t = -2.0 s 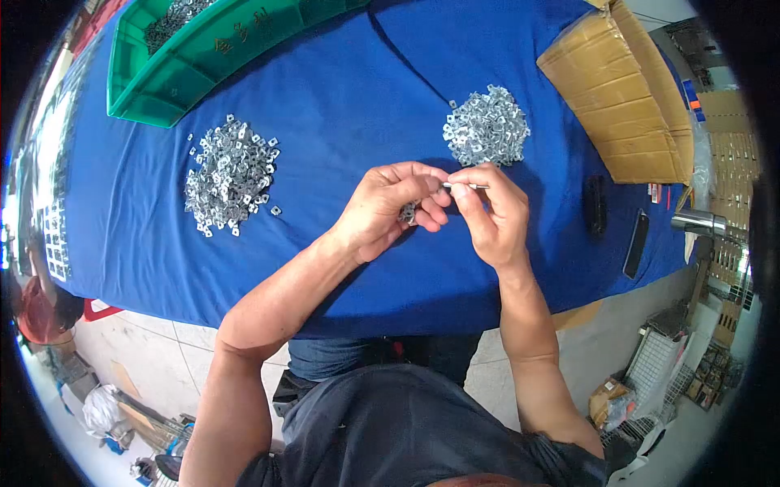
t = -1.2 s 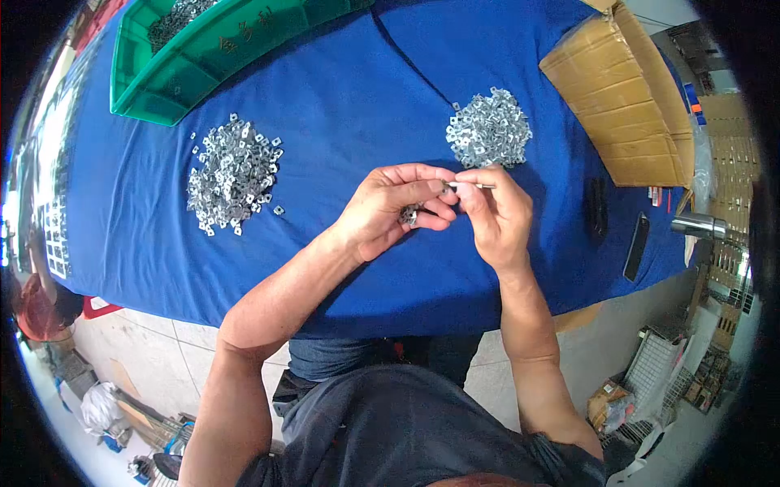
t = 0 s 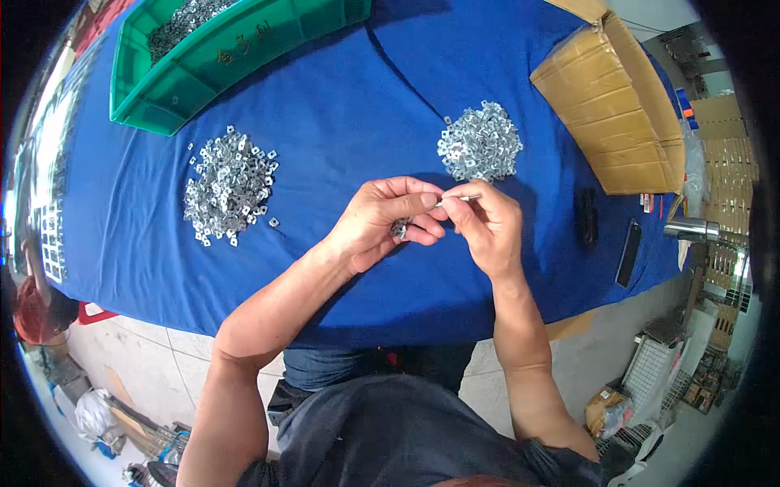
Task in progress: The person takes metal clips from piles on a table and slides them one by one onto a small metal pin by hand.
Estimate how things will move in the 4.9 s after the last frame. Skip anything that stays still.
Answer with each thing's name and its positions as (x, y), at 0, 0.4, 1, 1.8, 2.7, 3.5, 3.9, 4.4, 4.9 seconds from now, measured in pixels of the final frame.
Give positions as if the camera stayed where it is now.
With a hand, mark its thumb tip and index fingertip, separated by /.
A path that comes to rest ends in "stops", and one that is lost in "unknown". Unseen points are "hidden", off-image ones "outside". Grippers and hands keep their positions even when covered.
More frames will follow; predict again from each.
small metal pin: (458, 198) (480, 179) (509, 165) (458, 195) (455, 197) (492, 173) (458, 201) (448, 200) (452, 192)
handful of metal clips: (400, 229) (403, 223) (385, 206) (396, 221) (396, 222) (397, 221) (396, 224) (396, 220) (403, 228)
left hand: (427, 194)/(438, 197) (418, 182)/(442, 186) (398, 172)/(414, 167) (414, 186)/(431, 183) (418, 189)/(431, 180) (419, 190)/(436, 179) (417, 187)/(432, 181) (416, 189)/(432, 181) (422, 197)/(439, 183)
right hand: (447, 200)/(447, 197) (475, 178)/(472, 178) (500, 164)/(498, 160) (450, 196)/(449, 191) (452, 198)/(448, 193) (481, 173)/(479, 170) (452, 203)/(449, 197) (441, 201)/(442, 193) (448, 194)/(446, 187)

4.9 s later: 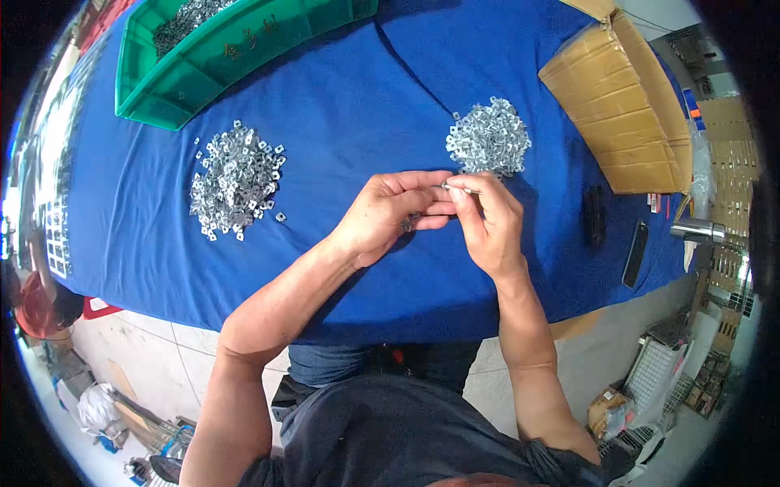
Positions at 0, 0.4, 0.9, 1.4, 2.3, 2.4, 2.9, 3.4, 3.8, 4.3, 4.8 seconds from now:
small metal pin: (461, 189) (502, 174) (474, 178) (476, 180) (467, 186) (464, 186) (464, 184) (468, 187) (488, 179) (483, 180) (478, 182)
handful of metal clips: (411, 224) (399, 209) hidden hidden (316, 189) (310, 179) hidden hidden hidden hidden hidden
small square metal clip: hidden (418, 177) (455, 249) (455, 249) (455, 249) (455, 249) (395, 198) (429, 166) (456, 171) (449, 170) (450, 174)
left hand: (431, 193)/(447, 179) (414, 179)/(430, 163) (413, 208)/(410, 190) (412, 227)/(413, 219) (304, 142)/(310, 148) (303, 135)/(308, 143) (374, 195)/(371, 179) (395, 145)/(406, 157) (442, 159)/(445, 162) (443, 168)/(447, 165) (446, 168)/(452, 167)
right hand: (457, 190)/(454, 184) (491, 171)/(489, 168) (475, 178)/(468, 176) (474, 180)/(467, 180) (467, 186)/(465, 189) (467, 185)/(464, 188) (465, 184)/(461, 183) (465, 189)/(468, 186) (484, 182)/(483, 177) (479, 183)/(475, 174) (475, 184)/(470, 176)

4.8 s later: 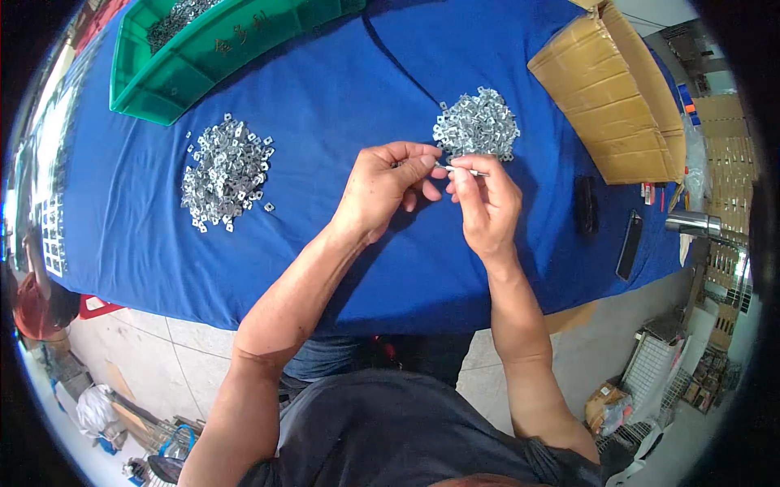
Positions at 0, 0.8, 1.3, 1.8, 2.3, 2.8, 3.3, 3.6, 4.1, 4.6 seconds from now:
small metal pin: (463, 169) (461, 171) (496, 152) (485, 161) (486, 161) (468, 167) (471, 168) (472, 170) (466, 169) (505, 150)
handful of metal clips: hidden hidden hidden hidden hidden hidden (409, 185) (407, 181) (409, 187) (378, 151)
small square metal clip: hidden hidden (395, 213) (420, 184) (446, 153) (440, 155) (446, 161) (443, 159) (448, 167) hidden
left hand: (432, 155)/(438, 155) (436, 169)/(443, 160) (425, 156)/(424, 154) (386, 230)/(394, 219) (435, 145)/(440, 154) (427, 143)/(439, 150) (436, 151)/(446, 162) (432, 149)/(441, 161) (438, 156)/(446, 168) (375, 126)/(394, 116)
right hand: (460, 170)/(455, 163) (456, 170)/(454, 163) (487, 150)/(485, 148) (473, 159)/(472, 156) (481, 158)/(478, 153) (466, 170)/(463, 160) (465, 169)/(461, 161) (471, 170)/(466, 162) (459, 170)/(452, 163) (494, 147)/(491, 145)

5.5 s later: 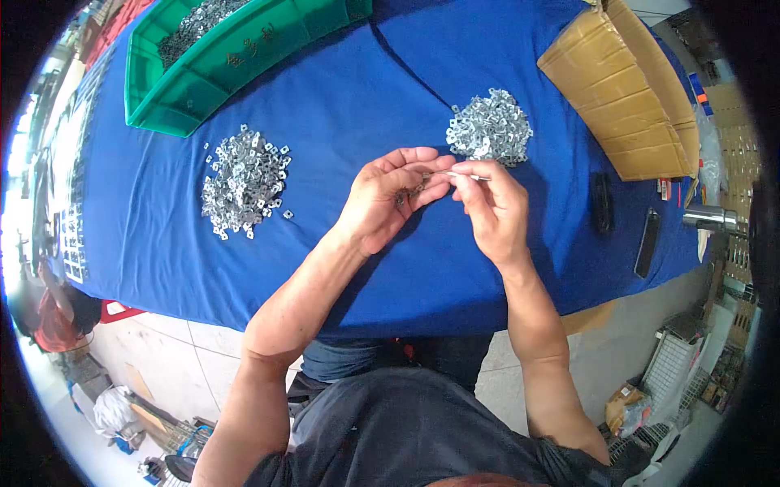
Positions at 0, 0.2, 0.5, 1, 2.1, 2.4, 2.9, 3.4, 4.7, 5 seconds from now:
small metal pin: (463, 175) (463, 177) (458, 177) (458, 178) (506, 156) (504, 155) (458, 185) (467, 177) (487, 166) (464, 182)
right hand: (460, 178)/(458, 173) (460, 181)/(455, 171) (453, 181)/(450, 174) (456, 180)/(454, 173) (493, 155)/(492, 152) (495, 150)/(495, 147) (454, 187)/(452, 182) (459, 180)/(458, 175) (484, 168)/(481, 162) (459, 184)/(456, 180)

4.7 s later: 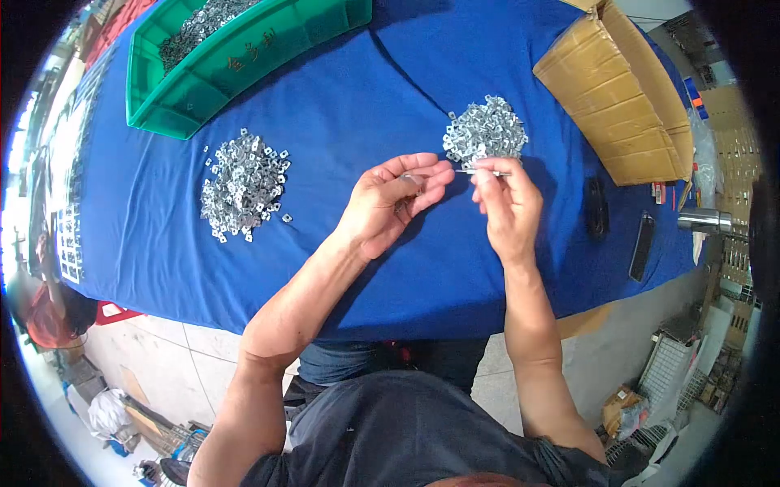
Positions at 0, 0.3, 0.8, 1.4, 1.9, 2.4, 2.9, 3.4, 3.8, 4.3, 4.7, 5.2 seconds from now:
small metal pin: (483, 172) (460, 187) (462, 176) (454, 182) (491, 166) (472, 164) (467, 179) (473, 183) (466, 180) (466, 183) (469, 183) (462, 188)
left hand: (421, 176)/(435, 159) (419, 167)/(434, 160) (418, 173)/(438, 165) (422, 187)/(440, 168) (428, 194)/(443, 162) (399, 154)/(421, 156) (411, 164)/(430, 158) (419, 168)/(434, 168) (425, 172)/(436, 168) (430, 178)/(438, 171) (433, 183)/(441, 177) (431, 181)/(441, 185)
right hand: (480, 174)/(477, 168) (455, 189)/(453, 185) (459, 180)/(459, 174) (453, 184)/(452, 177) (484, 164)/(483, 158) (468, 166)/(463, 160) (461, 182)/(459, 175) (467, 185)/(462, 180) (463, 184)/(461, 179) (462, 185)/(460, 180) (463, 184)/(461, 180) (456, 189)/(453, 186)

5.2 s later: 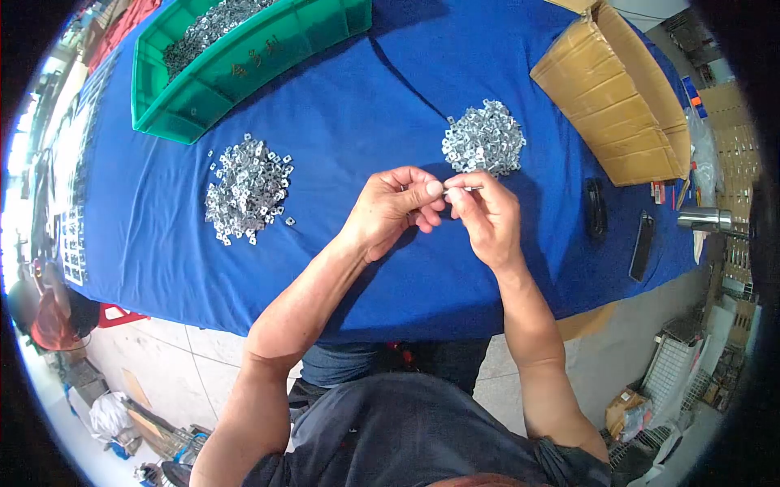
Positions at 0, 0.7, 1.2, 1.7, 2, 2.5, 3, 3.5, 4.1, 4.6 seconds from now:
small metal pin: (461, 190) (467, 180) (466, 180) (498, 163) (505, 162) (491, 174) (459, 190) (510, 161) (490, 171) (466, 182)
handful of metal clips: (406, 213) (408, 213) hidden hidden hidden hidden (408, 212) (396, 198) (403, 205) (404, 207)
small square metal clip: hidden hidden hidden (434, 199) (435, 192) (435, 178) (439, 186) hidden hidden hidden
left hand: (430, 184)/(440, 188) (430, 189)/(444, 180) (435, 187)/(444, 184) (434, 182)/(439, 179) (443, 215)/(444, 200) (428, 173)/(429, 179) (426, 173)/(432, 184) (410, 180)/(422, 163) (418, 179)/(432, 165) (422, 186)/(433, 166)
right hand: (455, 191)/(451, 188) (463, 179)/(458, 177) (462, 179)/(456, 178) (487, 162)/(487, 161) (495, 162)/(493, 160) (487, 174)/(481, 169) (454, 191)/(451, 185) (499, 160)/(499, 157) (481, 171)/(473, 164) (462, 184)/(456, 175)

